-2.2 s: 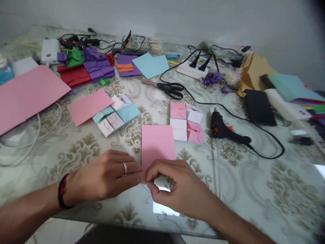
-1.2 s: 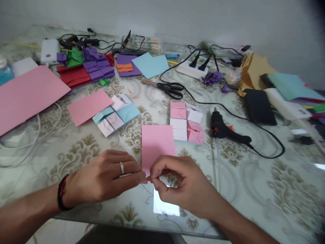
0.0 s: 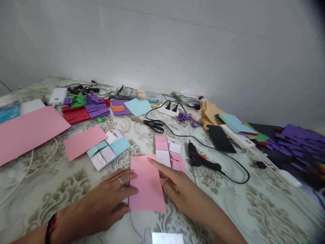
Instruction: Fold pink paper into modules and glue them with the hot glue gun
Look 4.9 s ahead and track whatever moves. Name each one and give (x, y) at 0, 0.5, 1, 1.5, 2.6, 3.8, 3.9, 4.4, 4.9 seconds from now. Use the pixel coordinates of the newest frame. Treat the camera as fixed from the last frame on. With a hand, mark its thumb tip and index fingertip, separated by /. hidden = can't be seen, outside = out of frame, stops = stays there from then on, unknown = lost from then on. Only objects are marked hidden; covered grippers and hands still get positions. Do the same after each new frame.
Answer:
small pink paper sheet: (146, 181) (147, 172) (133, 183) (149, 189) (136, 163) hidden hidden (225, 92) (226, 115)
left hand: (123, 203)/(139, 194) (125, 180)/(129, 153) (124, 172)/(128, 172) (120, 172)/(124, 148) (118, 174)/(123, 160) unknown
right hand: (162, 179)/(147, 160) (167, 178)/(149, 170) (147, 198)/(136, 190) (165, 197)/(161, 187) (165, 172)/(163, 147) unknown

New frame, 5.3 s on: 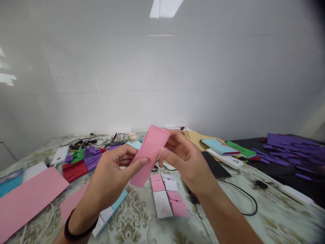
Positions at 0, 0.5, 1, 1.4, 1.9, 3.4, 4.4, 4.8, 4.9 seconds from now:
small pink paper sheet: (149, 155) (153, 175) (154, 178) (154, 179) (154, 179) (153, 175) (149, 163) (147, 157) (147, 156)
left hand: (150, 160)/(146, 165) (147, 158)/(147, 164) (143, 155)/(144, 151) (142, 155)/(144, 147) (143, 156)/(147, 150) (144, 156)/(142, 141) (144, 159)/(143, 150) (142, 153)/(140, 147) (144, 158)/(141, 147)
right hand: (156, 147)/(157, 137) (149, 153)/(146, 156) (147, 156)/(148, 161) (147, 156)/(149, 160) (153, 148)/(156, 157) (147, 150)/(159, 162) (147, 150)/(154, 161) stops

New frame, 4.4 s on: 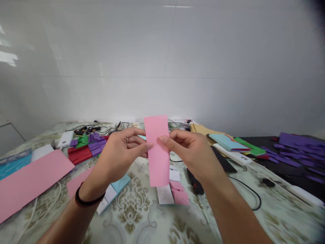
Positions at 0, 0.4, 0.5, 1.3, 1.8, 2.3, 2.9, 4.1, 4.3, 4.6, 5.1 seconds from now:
small pink paper sheet: (158, 151) (156, 145) (157, 145) (153, 136) (150, 132) (145, 128) (149, 135) (159, 161) (156, 162) (162, 171) (160, 175)
left hand: (153, 147)/(151, 138) (151, 141)/(149, 135) (153, 146)/(150, 135) (151, 141)/(148, 132) (149, 138)/(145, 131) (148, 135)/(140, 127) (147, 133)/(143, 138) (151, 138)/(151, 136) (151, 140)/(150, 145) (154, 141)/(154, 146) (154, 144)/(154, 150)
right hand: (158, 138)/(164, 150) (156, 141)/(166, 153) (156, 140)/(166, 152) (154, 143)/(165, 155) (152, 147)/(168, 166) (154, 142)/(169, 161) (155, 139)/(160, 146) (156, 142)/(160, 151) (155, 143)/(157, 151) (153, 144)/(156, 153) (154, 148)/(159, 153)

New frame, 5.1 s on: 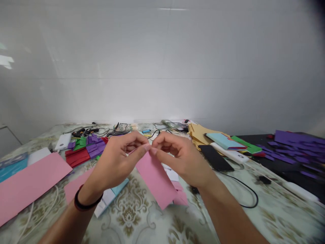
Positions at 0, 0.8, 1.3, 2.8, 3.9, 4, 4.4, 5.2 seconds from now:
small pink paper sheet: (155, 176) (134, 143) (156, 153) (150, 148) (162, 149) (157, 151) (151, 156) (149, 135)
left hand: (150, 145)/(150, 151) (121, 124)/(119, 125) (148, 141)/(147, 144) (140, 144)/(145, 144) (115, 136)/(117, 137) (126, 140)/(129, 138) (144, 152)/(149, 158) (143, 134)/(139, 126)
right hand: (149, 149)/(154, 154) (158, 147)/(162, 150) (156, 144)/(157, 148) (160, 146)/(160, 150) (170, 145)/(169, 148) (166, 148)/(165, 151) (159, 154)/(159, 158) (156, 138)/(156, 145)

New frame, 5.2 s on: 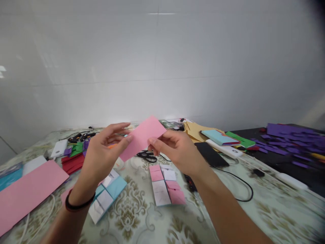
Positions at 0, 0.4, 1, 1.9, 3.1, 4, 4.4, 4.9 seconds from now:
small pink paper sheet: (141, 138) (145, 140) (138, 151) (137, 146) (146, 153) (146, 158) (144, 153) (142, 145)
left hand: (134, 137)/(131, 129) (148, 153)/(143, 132) (138, 144)/(139, 133) (134, 139)/(136, 145) (137, 144)/(138, 134) (134, 141)/(135, 137) (132, 139)/(132, 133) (133, 142)/(128, 125)
right hand: (147, 140)/(148, 147) (144, 143)/(152, 153) (149, 138)/(151, 135) (141, 155)/(142, 157) (148, 143)/(150, 147) (153, 132)/(155, 139) (147, 137)/(154, 147) (147, 138)/(153, 149)

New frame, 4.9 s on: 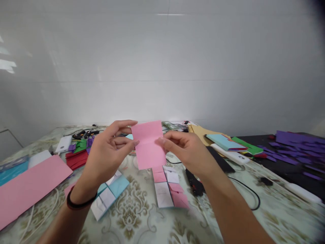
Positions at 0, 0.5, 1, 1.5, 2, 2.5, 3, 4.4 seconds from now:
small pink paper sheet: (149, 144) (147, 139) (147, 140) (148, 162) (131, 146) (148, 160) (158, 152) (142, 140)
left hand: (140, 141)/(136, 124) (142, 141)/(139, 134) (146, 147)/(144, 139) (147, 148)/(148, 153) (130, 134)/(127, 138) (145, 154)/(149, 156) (128, 138)/(126, 141) (134, 131)/(134, 135)
right hand: (155, 137)/(160, 149) (154, 139)/(161, 151) (158, 134)/(159, 139) (150, 148)/(149, 152) (163, 144)/(164, 146) (155, 155)/(156, 158) (167, 143)/(169, 146) (149, 146)/(151, 153)

